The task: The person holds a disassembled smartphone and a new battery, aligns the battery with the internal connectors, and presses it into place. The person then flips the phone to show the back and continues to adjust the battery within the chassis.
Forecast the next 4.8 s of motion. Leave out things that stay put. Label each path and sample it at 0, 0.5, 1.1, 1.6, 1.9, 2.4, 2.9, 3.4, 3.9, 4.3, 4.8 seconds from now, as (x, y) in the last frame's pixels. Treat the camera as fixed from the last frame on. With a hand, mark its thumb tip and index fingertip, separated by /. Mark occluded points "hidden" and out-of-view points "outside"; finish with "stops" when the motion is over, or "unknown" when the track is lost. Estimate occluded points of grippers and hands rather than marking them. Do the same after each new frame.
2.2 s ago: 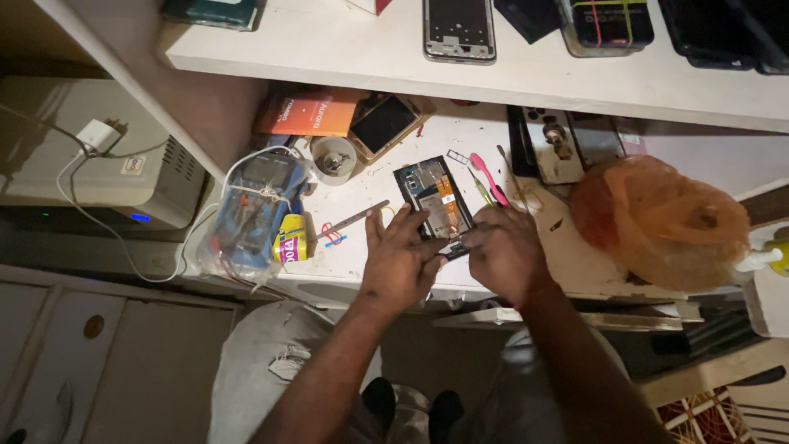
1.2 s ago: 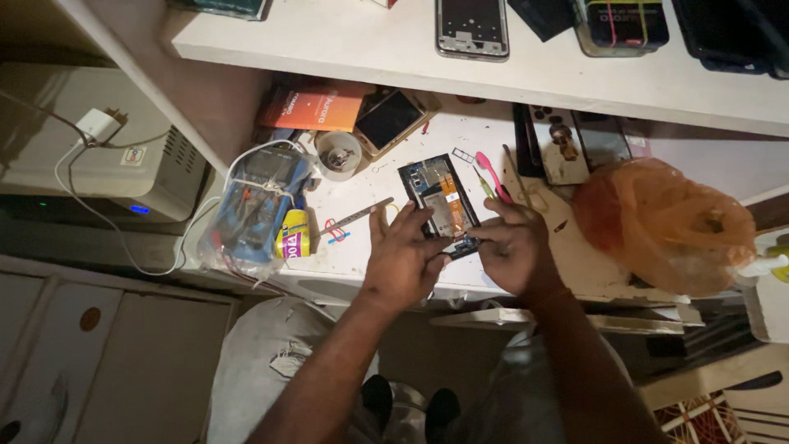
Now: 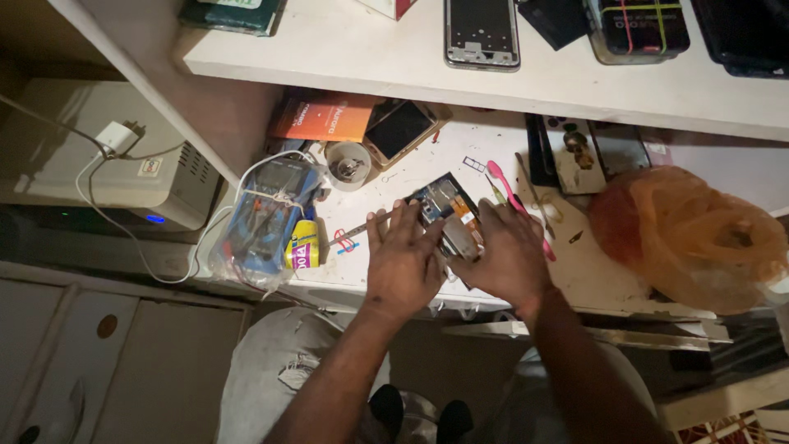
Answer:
disassembled black smartphone: (456, 228) (464, 241) stops
left hand: (433, 256)/(441, 219) (438, 263)/(445, 226) (437, 263)/(446, 226) (439, 261)/(448, 227) (437, 261)/(447, 225) (432, 262)/(445, 226) (431, 262)/(446, 229) (434, 261)/(446, 216) (439, 268)/(457, 224) (438, 266)/(454, 223) (439, 264)/(450, 219)
right hand: (452, 263)/(484, 200) (468, 251)/(472, 217) (458, 251)/(461, 216) (454, 247)/(461, 214) (452, 245)/(459, 221) (450, 244)/(460, 218) (448, 247)/(464, 214) (448, 252)/(463, 217) (448, 259)/(467, 221) stops

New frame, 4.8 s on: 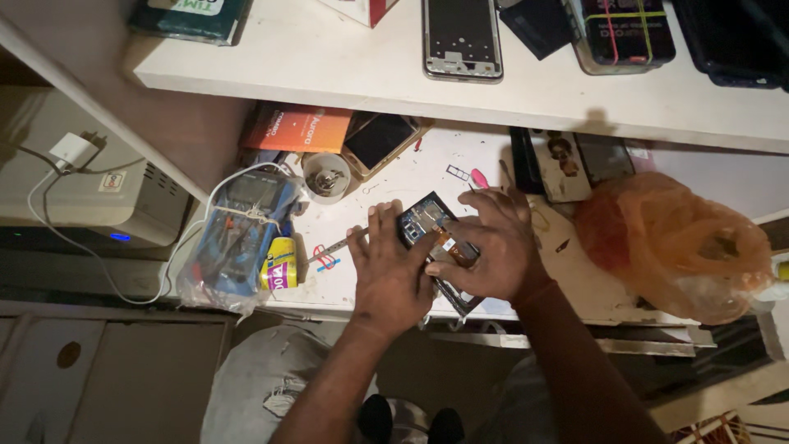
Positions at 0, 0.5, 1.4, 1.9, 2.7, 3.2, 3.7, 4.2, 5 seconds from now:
right hand: (430, 271)/(451, 227) (427, 267)/(450, 223) (439, 259)/(459, 219) (433, 266)/(449, 222) (444, 226)/(451, 227) (484, 209)/(459, 211) (451, 250)/(449, 228) (460, 242)/(447, 225) (454, 243)/(447, 228)

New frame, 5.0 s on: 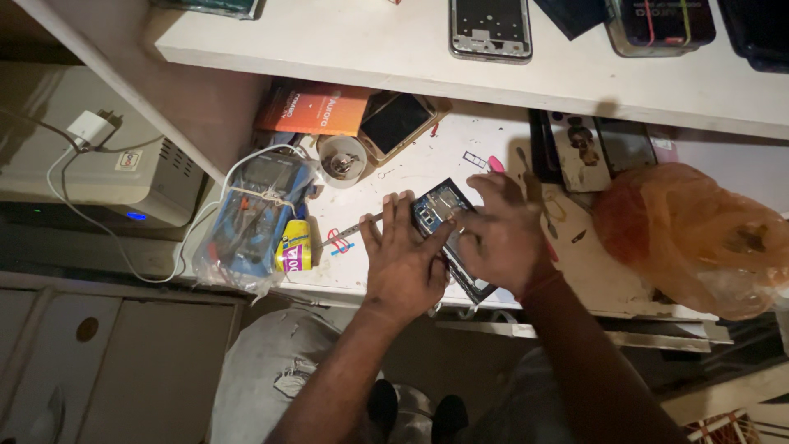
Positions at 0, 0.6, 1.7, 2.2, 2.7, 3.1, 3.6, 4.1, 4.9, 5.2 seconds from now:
right hand: (468, 231)/(460, 215) (471, 230)/(458, 218) (481, 231)/(460, 214) (481, 218)/(474, 202) (480, 211)/(487, 222) (458, 240)/(488, 247) (454, 246)/(464, 232) (457, 250)/(474, 242) (451, 245)/(473, 239) (451, 246)/(471, 242)

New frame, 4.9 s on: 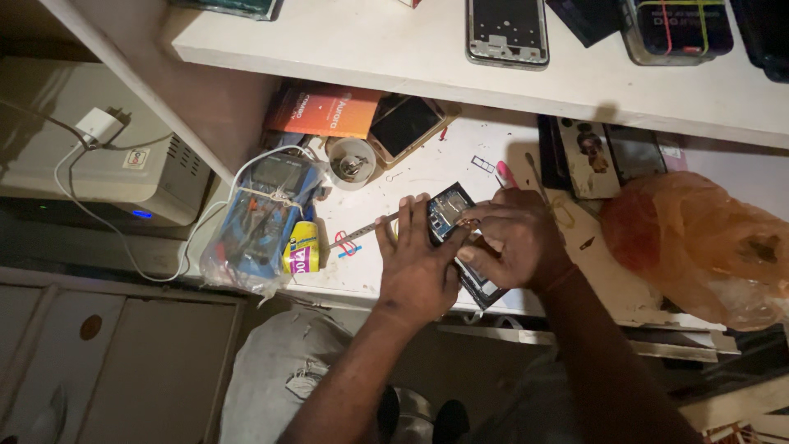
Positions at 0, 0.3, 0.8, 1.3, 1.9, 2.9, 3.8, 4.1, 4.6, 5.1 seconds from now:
right hand: (458, 250)/(479, 244) (457, 251)/(477, 246) (447, 260)/(474, 249) (453, 259)/(479, 247) (457, 267)/(490, 264) (462, 264)/(484, 255) (456, 260)/(478, 249) (455, 258)/(486, 255) (450, 252)/(471, 244) (461, 225)/(474, 234)

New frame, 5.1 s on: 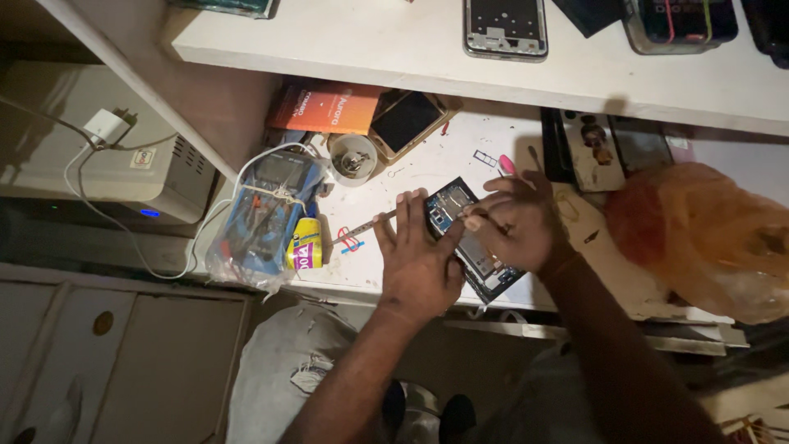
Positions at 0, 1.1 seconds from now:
right hand: (464, 219)/(478, 229) (488, 216)/(468, 215)

